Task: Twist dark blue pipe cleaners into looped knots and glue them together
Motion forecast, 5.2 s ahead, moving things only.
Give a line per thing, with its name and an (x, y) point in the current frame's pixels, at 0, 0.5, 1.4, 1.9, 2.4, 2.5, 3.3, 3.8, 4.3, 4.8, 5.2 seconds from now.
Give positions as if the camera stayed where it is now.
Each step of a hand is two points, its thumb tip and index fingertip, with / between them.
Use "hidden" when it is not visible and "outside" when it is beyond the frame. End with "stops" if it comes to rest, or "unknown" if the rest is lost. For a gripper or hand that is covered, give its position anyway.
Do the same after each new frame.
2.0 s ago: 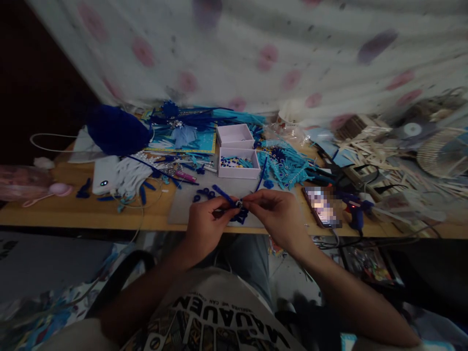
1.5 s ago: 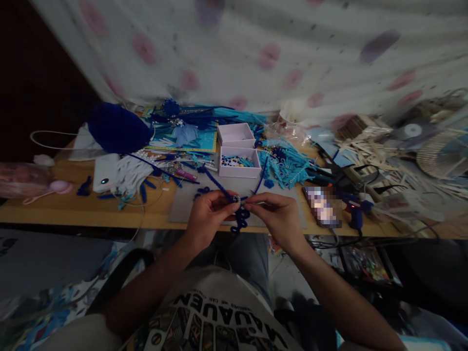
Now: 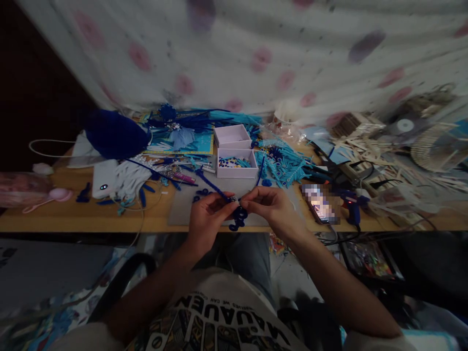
left hand: (239, 202)/(233, 196) (238, 202)/(232, 200) (234, 196)/(230, 204) (236, 200)/(229, 207) (236, 202)/(232, 207) (238, 206)/(231, 203) (232, 204)/(223, 197) (234, 205)/(225, 198) (239, 207)/(227, 201) (243, 211)/(233, 204) (240, 212)/(230, 205)
right hand: (239, 203)/(244, 205) (238, 206)/(239, 207) (238, 205)/(238, 206) (236, 207)/(235, 210) (235, 208)/(237, 209) (234, 207)/(238, 209) (238, 208)/(240, 206) (243, 214)/(245, 209) (243, 208)/(246, 212) (241, 217)/(244, 215) (246, 218)/(246, 211)

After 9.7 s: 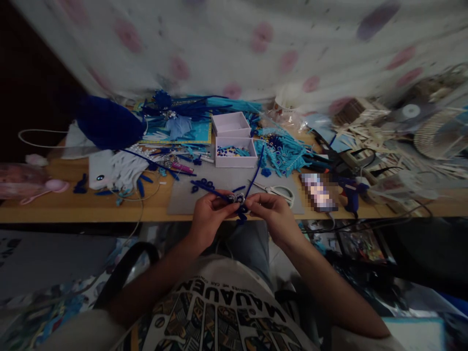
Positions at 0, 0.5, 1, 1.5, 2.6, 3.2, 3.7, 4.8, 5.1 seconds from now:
left hand: (242, 205)/(231, 195) (240, 203)/(230, 194) (241, 205)/(229, 193) (244, 206)/(230, 195) (245, 210)/(233, 195) (243, 206)/(232, 193) (243, 206)/(233, 193) (239, 197)/(226, 188) (238, 196)/(225, 187)
right hand: (243, 202)/(245, 207) (240, 203)/(242, 208) (241, 203)/(241, 208) (244, 194)/(239, 189) (246, 203)/(247, 205) (245, 205)/(243, 195) (245, 207)/(244, 198) (243, 200)/(242, 198) (241, 198)/(240, 201)

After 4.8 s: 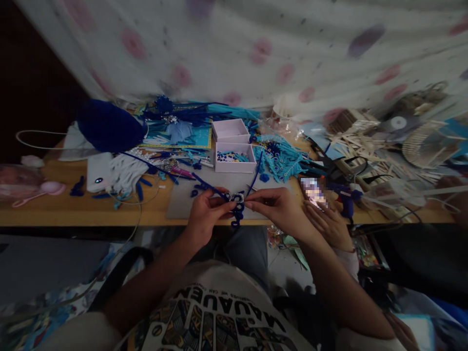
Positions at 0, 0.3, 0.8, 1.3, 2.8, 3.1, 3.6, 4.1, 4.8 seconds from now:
left hand: (240, 202)/(226, 192) (238, 201)/(226, 192) (239, 201)/(226, 191) (238, 200)/(226, 191) (242, 206)/(232, 192) stops

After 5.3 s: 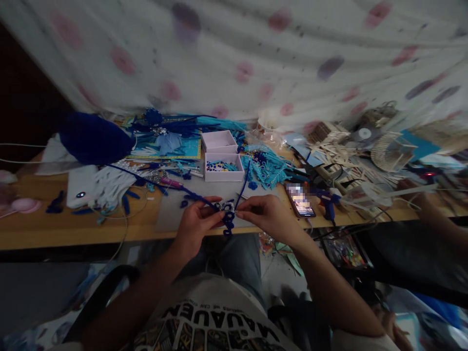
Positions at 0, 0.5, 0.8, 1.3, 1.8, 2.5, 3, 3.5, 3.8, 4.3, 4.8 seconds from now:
left hand: (229, 212)/(220, 200) (232, 213)/(222, 201) (231, 212)/(221, 202) (229, 211)/(218, 200) (225, 207)/(212, 198) (222, 206)/(208, 198) (221, 206)/(206, 199) (222, 208)/(206, 201) (223, 210)/(207, 203) (222, 208)/(206, 200) (225, 212)/(211, 200)
right hand: (235, 213)/(234, 212) (236, 212)/(234, 215) (234, 213)/(232, 213) (233, 207)/(232, 213) (229, 209)/(229, 212) (230, 213)/(229, 216) (235, 216)/(229, 215) (233, 213)/(228, 220) (232, 212)/(228, 220) (229, 214)/(234, 215) (229, 215)/(234, 215)

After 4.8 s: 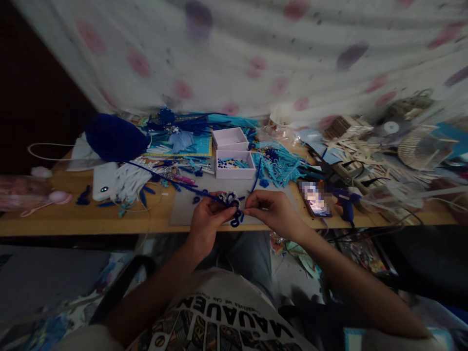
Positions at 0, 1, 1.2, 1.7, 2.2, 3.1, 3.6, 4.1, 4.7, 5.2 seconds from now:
right hand: (242, 211)/(247, 212) (243, 211)/(247, 213) (242, 211)/(247, 212) (242, 208)/(244, 211) (247, 205)/(241, 209) (245, 202)/(241, 206) (240, 200)/(236, 204) (238, 197)/(238, 199) (235, 199)/(239, 199) (235, 206)/(238, 202)

